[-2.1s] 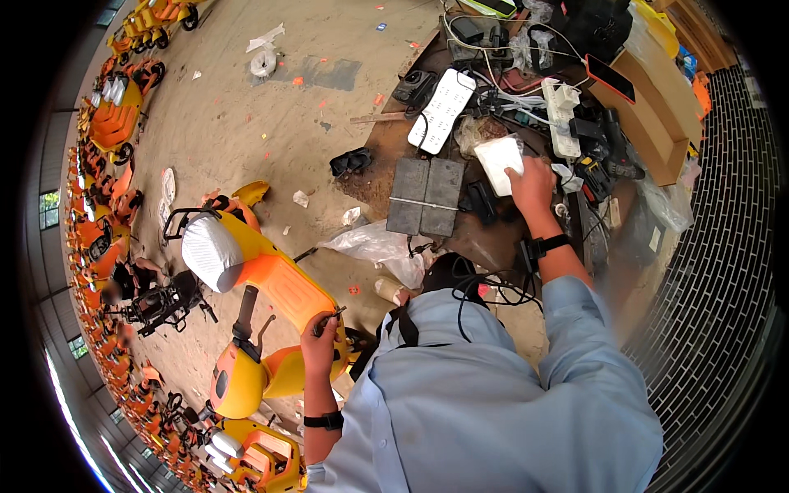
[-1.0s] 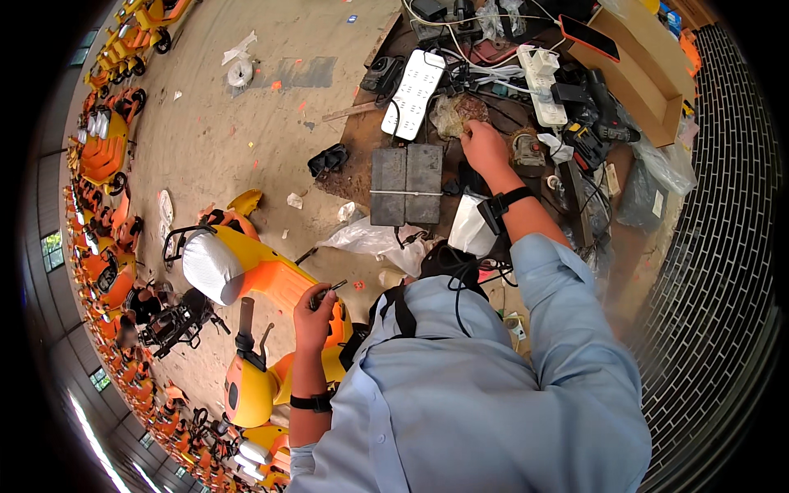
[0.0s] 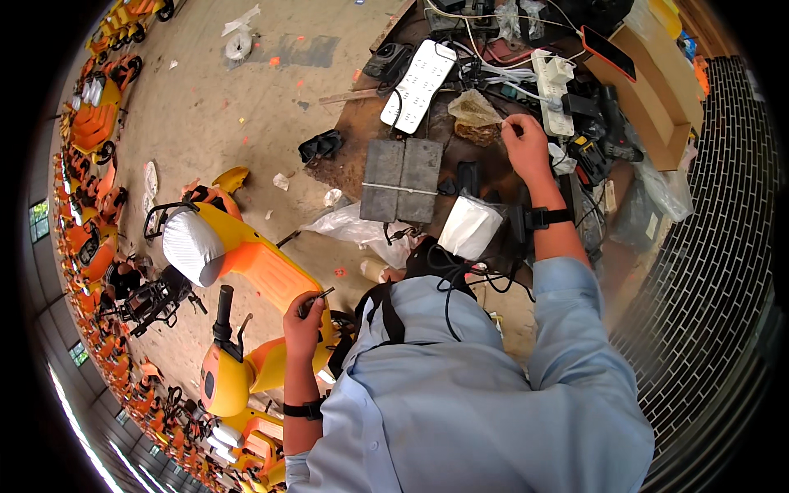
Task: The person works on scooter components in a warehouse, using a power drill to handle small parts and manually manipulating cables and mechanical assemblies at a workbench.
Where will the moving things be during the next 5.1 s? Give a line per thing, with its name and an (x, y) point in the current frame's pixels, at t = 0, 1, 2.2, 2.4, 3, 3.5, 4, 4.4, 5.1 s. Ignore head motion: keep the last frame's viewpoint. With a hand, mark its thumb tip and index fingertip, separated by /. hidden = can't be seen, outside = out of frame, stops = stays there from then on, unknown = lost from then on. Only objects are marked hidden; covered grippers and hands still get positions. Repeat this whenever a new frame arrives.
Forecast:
plastic bag of brown grease: (476, 117) (481, 145) (481, 133) (479, 136) (483, 136) (485, 135) (485, 135) (501, 138) (487, 136)
black metal crank arm: (304, 308) (312, 299) (313, 299) (316, 287) (374, 213) (410, 199) (444, 168) (477, 116) (452, 117)
small metal shaft with dark head: (323, 293) (333, 285) (332, 286) (337, 274) (408, 207) (453, 183) (514, 177) (535, 142) (518, 138)
left hand: (320, 301)/(318, 295) (329, 292)/(327, 286) (329, 293)/(327, 288) (335, 280)/(332, 274) (401, 212)/(398, 205) (441, 189)/(441, 178) (470, 171)/(462, 165) (499, 130)/(472, 128) (470, 132)/(459, 134)
right hand: (504, 125)/(507, 123) (503, 139)/(506, 138) (531, 130)/(535, 129) (526, 140)/(529, 138) (535, 139)/(538, 136) (485, 195)/(486, 173) (523, 189)/(525, 182) (542, 151)/(544, 151) (525, 148)/(528, 151)

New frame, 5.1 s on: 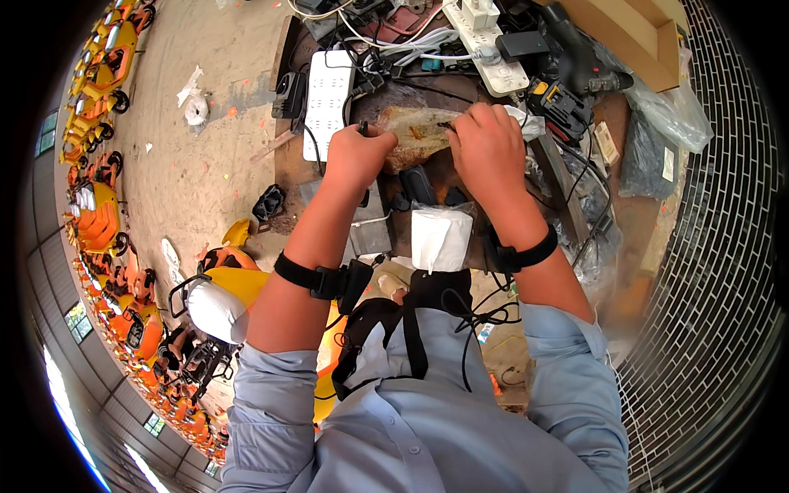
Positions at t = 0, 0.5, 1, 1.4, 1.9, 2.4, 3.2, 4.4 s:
black metal crank arm: (364, 131) (375, 134) hidden hidden hidden hidden (393, 131) (369, 135)
small metal shaft with dark head: (445, 124) (430, 150) hidden hidden hidden hidden hidden (423, 134)
left hand: (390, 139)/(383, 144) (395, 141)/(385, 147) (403, 141)/(388, 147) (398, 139)/(388, 144) (405, 137)/(400, 141) (413, 136)/(411, 135) (404, 137)/(398, 141) (395, 133)/(391, 138)
right hand: (459, 133)/(464, 136) (437, 159)/(446, 156) (442, 144)/(445, 136) (428, 127)/(432, 120) (430, 131)/(432, 121) (444, 133)/(443, 123) (435, 137)/(446, 133) (420, 143)/(423, 149)

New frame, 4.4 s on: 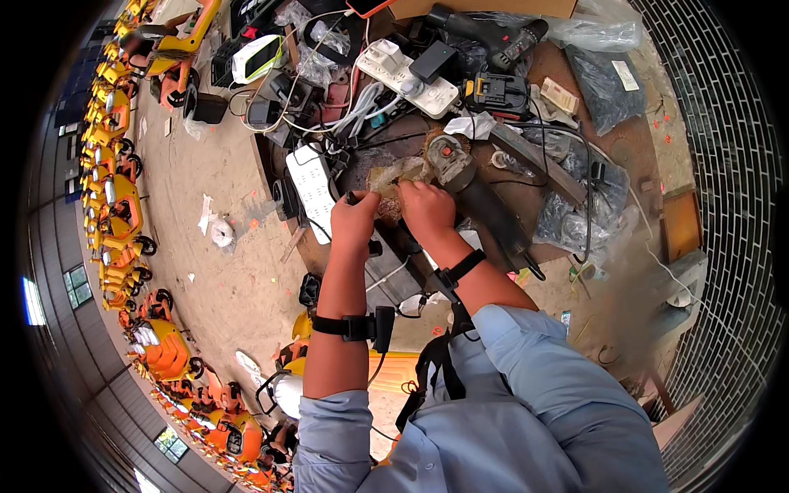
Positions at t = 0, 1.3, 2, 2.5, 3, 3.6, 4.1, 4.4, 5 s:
black metal crank arm: (355, 205) (350, 193) (349, 192) (354, 191) (355, 193) (357, 193) (365, 189) (344, 217) (306, 437)
small metal shaft with dark head: (399, 181) (397, 181) (399, 181) (398, 180) (398, 179) (399, 178) (411, 180) (429, 200) (257, 379)
left hand: (374, 193)/(374, 198) (371, 185)/(369, 189) (370, 185)/(368, 189) (375, 185)/(373, 190) (375, 185)/(373, 190) (377, 184)/(373, 189) (382, 183)/(379, 189) (357, 210)/(360, 210) (289, 434)/(286, 424)
right hand: (401, 190)/(407, 194) (410, 193)/(411, 192) (405, 190)/(412, 189) (411, 191)/(413, 191) (410, 192)/(412, 189) (410, 188)/(413, 187) (420, 182)/(430, 193) (449, 196)/(446, 213) (260, 369)/(279, 392)

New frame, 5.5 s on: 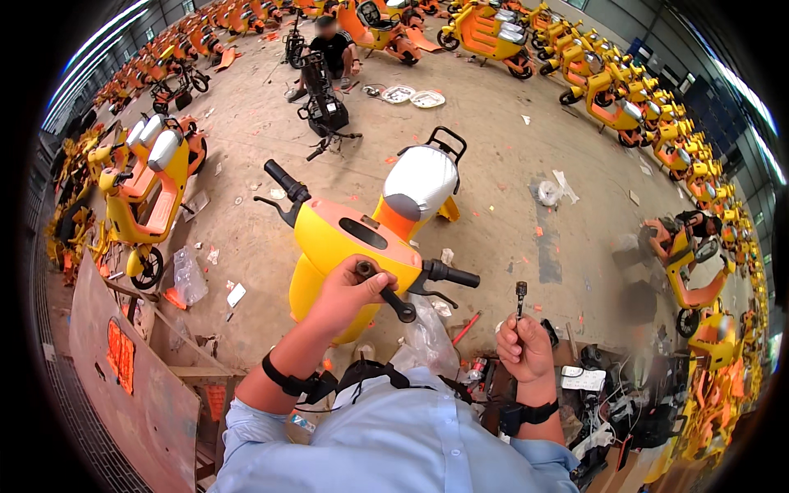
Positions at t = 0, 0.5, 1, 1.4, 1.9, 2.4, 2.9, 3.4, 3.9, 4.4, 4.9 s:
black metal crank arm: (387, 292) (249, 313) (227, 284) (273, 292) (321, 279) (439, 319) (530, 378) (565, 408) (568, 410) stops
small metal shaft with dark head: (520, 298) (341, 281) (291, 283) (330, 286) (368, 273) (529, 384) (546, 448) (559, 437) (560, 426) stops
left hand: (381, 275)/(379, 271) (231, 310)/(236, 315) (211, 275)/(215, 275) (261, 263)/(275, 271) (322, 269)/(339, 261) (450, 314)/(458, 315) (543, 386)/(537, 386) (566, 419)/(563, 410) stops
right hand: (525, 321)/(513, 327) (348, 302)/(345, 305) (298, 303)/(300, 302) (338, 307)/(333, 307) (381, 298)/(375, 296) (530, 401)/(523, 398) (544, 457)/(543, 458) (556, 440)/(551, 441) (554, 430)/(552, 430) stops

